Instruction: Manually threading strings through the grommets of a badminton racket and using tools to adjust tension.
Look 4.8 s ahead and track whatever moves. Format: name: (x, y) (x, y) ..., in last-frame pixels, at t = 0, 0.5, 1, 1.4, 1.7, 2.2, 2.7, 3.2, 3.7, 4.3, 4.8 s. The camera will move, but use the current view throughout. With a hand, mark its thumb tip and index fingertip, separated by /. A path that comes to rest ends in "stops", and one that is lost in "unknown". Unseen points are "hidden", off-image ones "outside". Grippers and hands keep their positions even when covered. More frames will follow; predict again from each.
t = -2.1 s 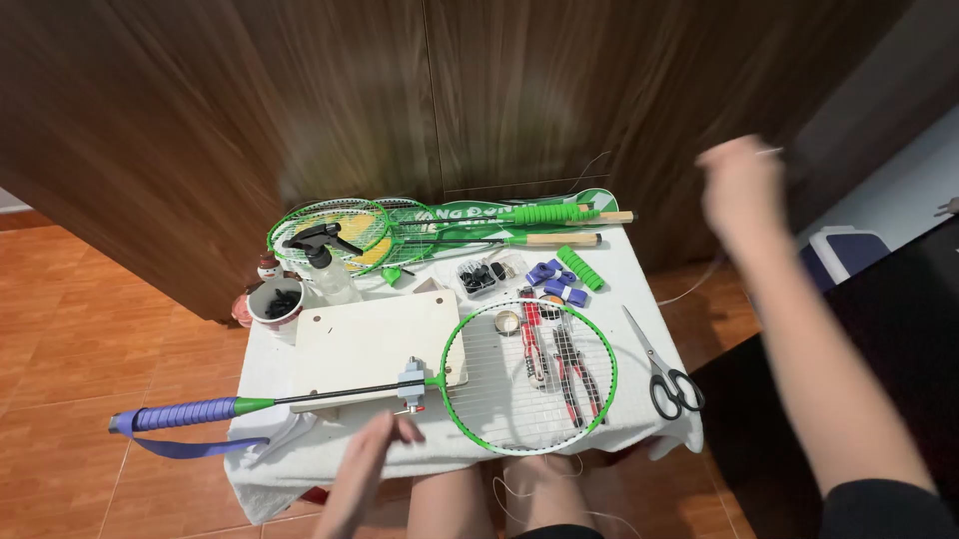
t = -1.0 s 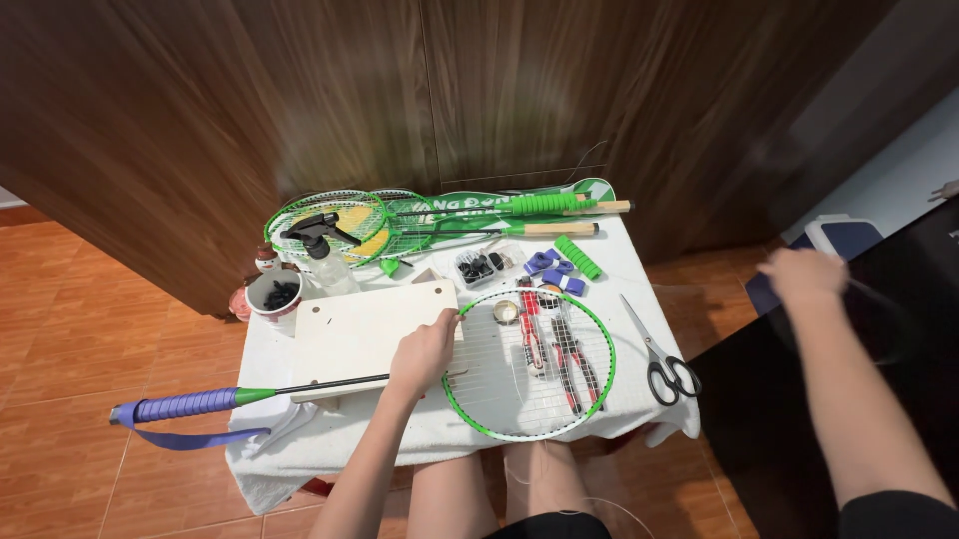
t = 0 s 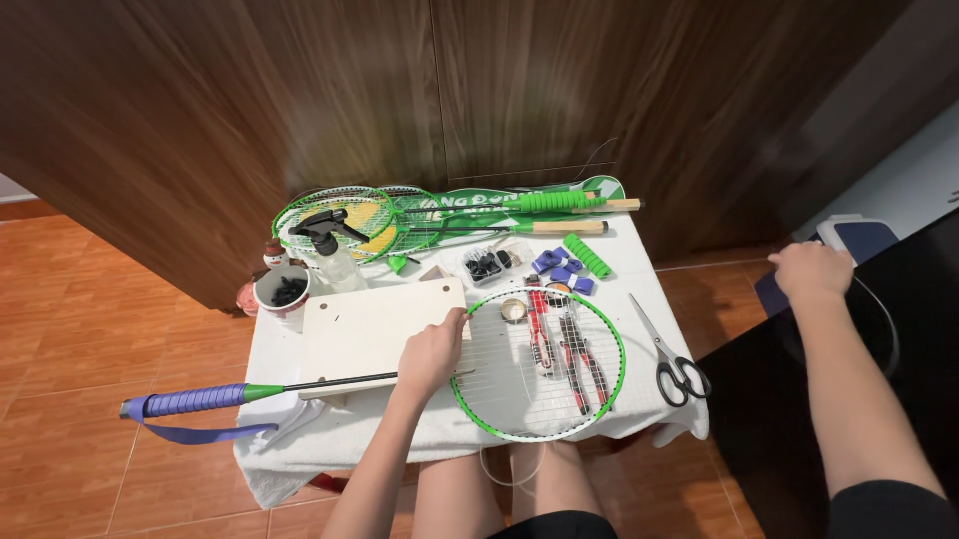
thin white racket string: (770, 262) (516, 277) (645, 226) (710, 228) (517, 276) (649, 238) (550, 280) (520, 271) (530, 259) (522, 272) (514, 282)
left hand: (464, 322)/(459, 317) (464, 323)/(459, 319) (464, 322)/(459, 318) (463, 322)/(459, 318) (464, 321)/(459, 317) (463, 322)/(459, 319) (465, 321)/(460, 318) (463, 320)/(459, 317) (481, 307)/(478, 300) (513, 260)/(511, 269) (492, 264)/(497, 269)
right hand: (763, 257)/(780, 266) (519, 279)/(510, 277) (654, 235)/(650, 241) (703, 226)/(710, 217) (524, 277)/(513, 268) (646, 244)/(646, 245) (556, 279)/(560, 283) (519, 255)/(518, 271) (537, 244)/(532, 258) (550, 283)/(546, 287) (554, 292)/(551, 282)

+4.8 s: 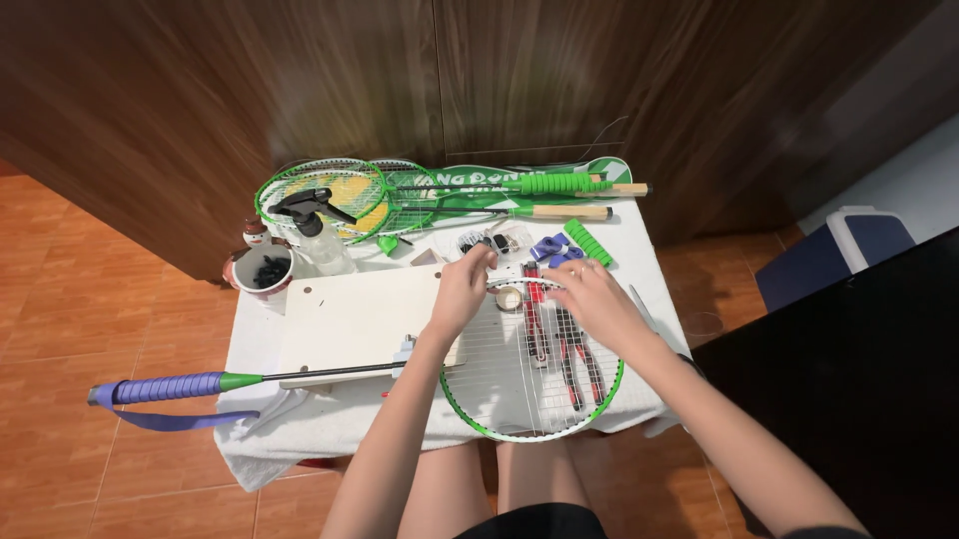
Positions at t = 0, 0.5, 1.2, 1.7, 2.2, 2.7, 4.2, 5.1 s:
left hand: (490, 257)/(495, 262) (490, 257)/(493, 261) (487, 260)/(494, 262) (489, 261)/(495, 265) (489, 261)/(495, 267) (467, 269)/(468, 246) (490, 326)/(519, 310) (468, 307)/(514, 288)
right hand: (554, 289)/(551, 279) (569, 391)/(539, 384) (558, 354)/(537, 356) (555, 331)/(533, 334) (553, 314)/(528, 314) (562, 284)/(530, 249) (509, 273)/(510, 273) (509, 268)/(514, 268)

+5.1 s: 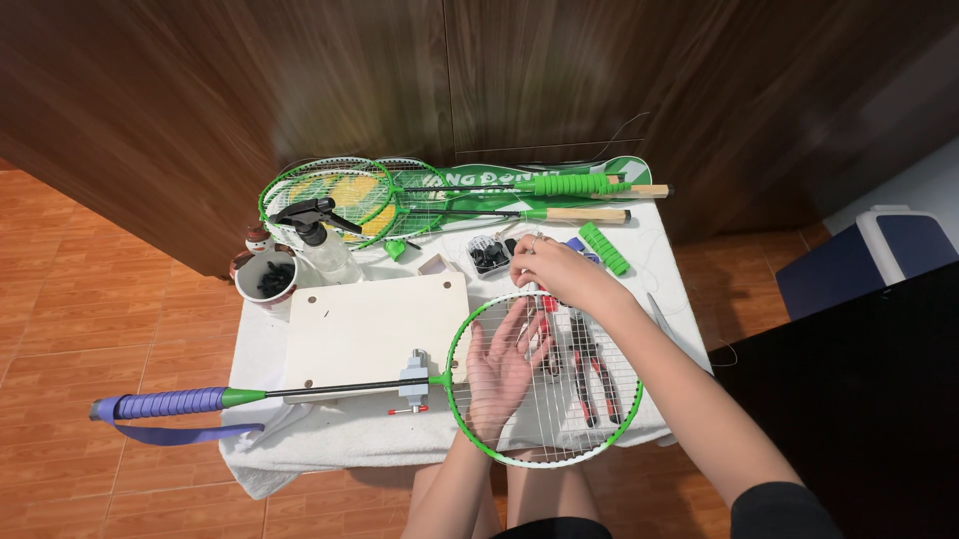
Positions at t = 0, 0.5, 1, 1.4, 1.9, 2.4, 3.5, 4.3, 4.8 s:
thin white racket string: (523, 284) (523, 289) (522, 289) (522, 290) (523, 292) (521, 312) (518, 315) (531, 287) (521, 281)
left hand: (474, 322)/(522, 303) (474, 323)/(521, 305) (474, 324)/(520, 306) (475, 324)/(520, 309) (476, 324)/(521, 308) (477, 328)/(519, 314) (470, 343)/(518, 324) (473, 331)/(529, 313) (473, 331)/(527, 312)
right hand: (517, 283)/(523, 283) (521, 287)/(523, 288) (521, 287)/(525, 287) (522, 286)/(523, 290) (523, 288)/(524, 290) (526, 320)/(522, 320) (526, 333)/(523, 331) (547, 288)/(536, 285) (539, 284)/(517, 282)

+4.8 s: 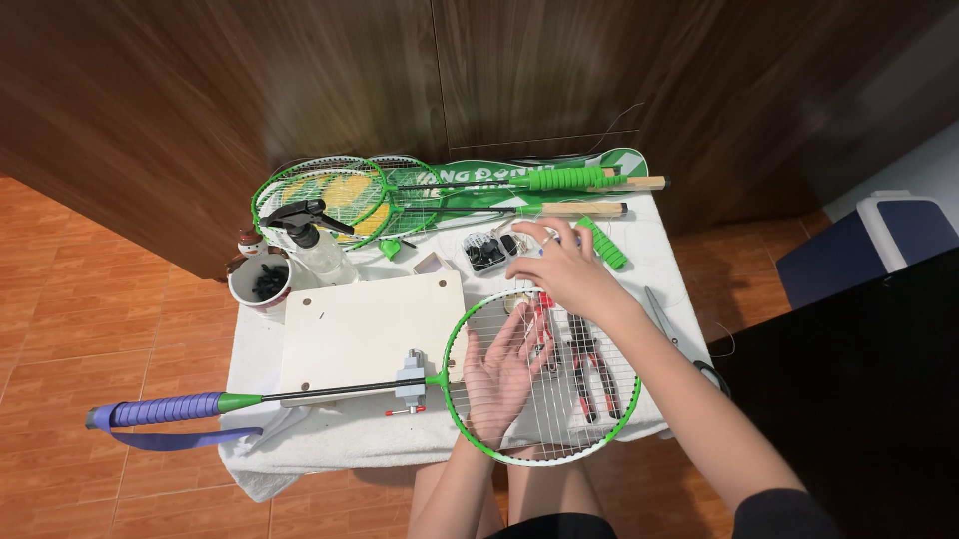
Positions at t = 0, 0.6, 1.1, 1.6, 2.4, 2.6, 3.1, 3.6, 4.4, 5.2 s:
thin white racket string: (515, 277) (523, 256) (523, 256) (517, 296) (514, 305) (513, 306) (514, 312) (509, 322) (503, 337) (584, 308)
left hand: (469, 328)/(522, 308) (469, 326)/(518, 302) (469, 327)/(518, 303) (470, 328)/(518, 306) (464, 335)/(514, 312) (465, 337)/(515, 316) (464, 338)/(517, 319) (461, 349)/(510, 325) (462, 358)/(507, 338) (463, 347)/(511, 322)
right hand: (533, 280)/(512, 278) (531, 250)/(530, 247) (528, 248)/(534, 244) (514, 295)/(504, 281) (513, 311)/(522, 293) (512, 316)/(505, 301) (518, 320)/(513, 320) (515, 328)/(519, 321) (519, 342)/(511, 342) (591, 322)/(582, 307)

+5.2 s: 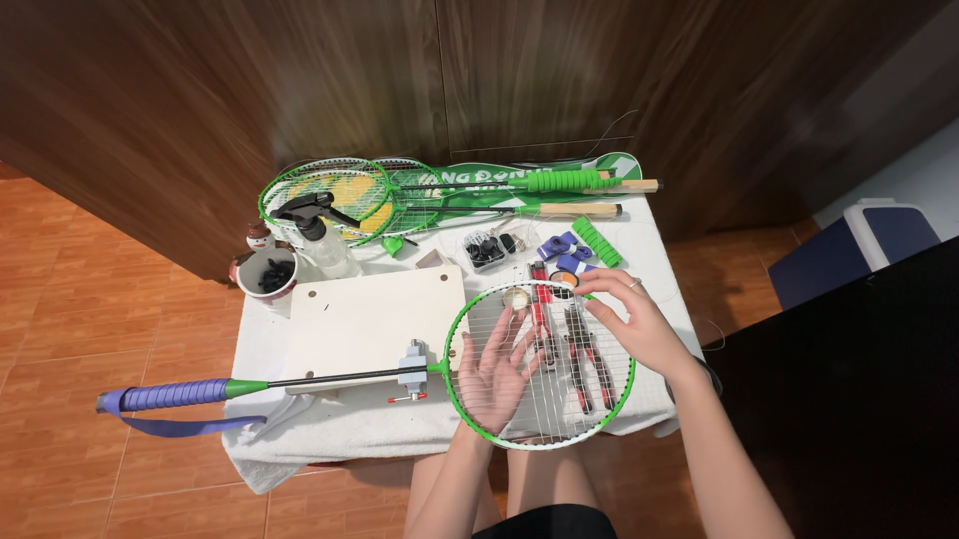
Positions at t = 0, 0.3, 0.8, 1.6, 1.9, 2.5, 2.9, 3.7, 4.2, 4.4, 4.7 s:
thin white racket string: (578, 295) (553, 300) (513, 320) (511, 327) (511, 324) (508, 330) (503, 337) (494, 349) (508, 343) (505, 345) (501, 348)
left hand: (463, 335)/(509, 311) (464, 332)/(515, 311) (463, 338)/(515, 321) (460, 350)/(501, 325) (458, 354)/(503, 330) (454, 354)/(506, 334) (456, 357)/(506, 340) (454, 368)/(496, 350) (455, 369)/(504, 348) stops
right hand: (585, 308)/(577, 294) (565, 309)/(556, 298) (517, 325)/(520, 324) (520, 331)/(528, 328) (518, 331)/(524, 326) (513, 334)/(515, 328) (502, 347)/(512, 339) (501, 360)/(499, 357) (511, 355)/(512, 353) (510, 352)/(508, 351) (503, 360)/(508, 353)

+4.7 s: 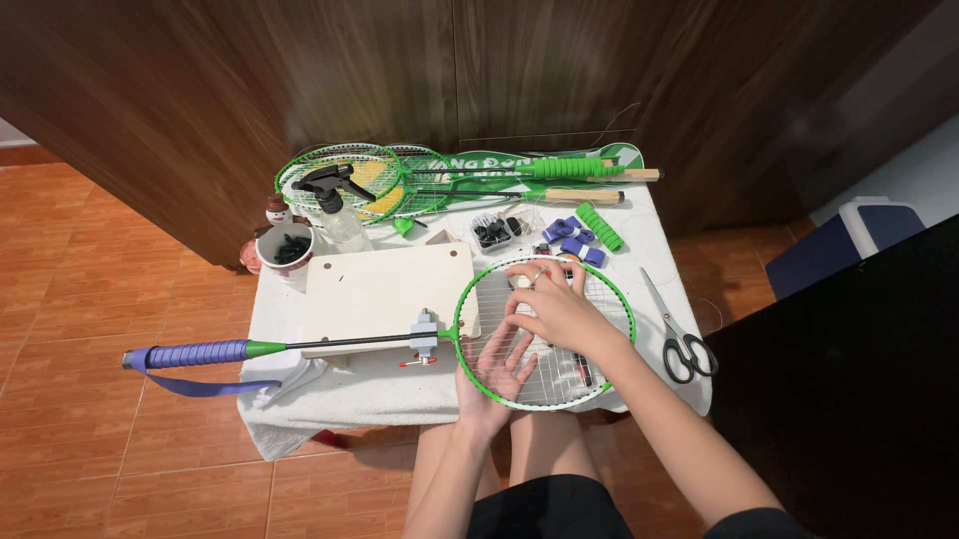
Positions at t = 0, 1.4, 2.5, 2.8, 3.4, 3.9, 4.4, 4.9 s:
thin white racket string: (508, 316) (505, 326) (493, 340) (515, 332) (510, 341) (510, 340) (502, 353) (502, 358)
left hand: (464, 336)/(511, 322) (459, 348)/(505, 330) (451, 354)/(498, 346) (459, 353)/(508, 340) (461, 354)/(511, 340) (454, 361)/(505, 346) (460, 362)/(509, 352) (456, 372)/(504, 357)
right hand: (511, 325)/(515, 319) (509, 334)/(512, 329) (516, 348)/(502, 344) (517, 338)/(517, 339) (512, 349)/(518, 342) (515, 349)/(520, 341) (508, 359)/(511, 353) (508, 368)/(516, 357)

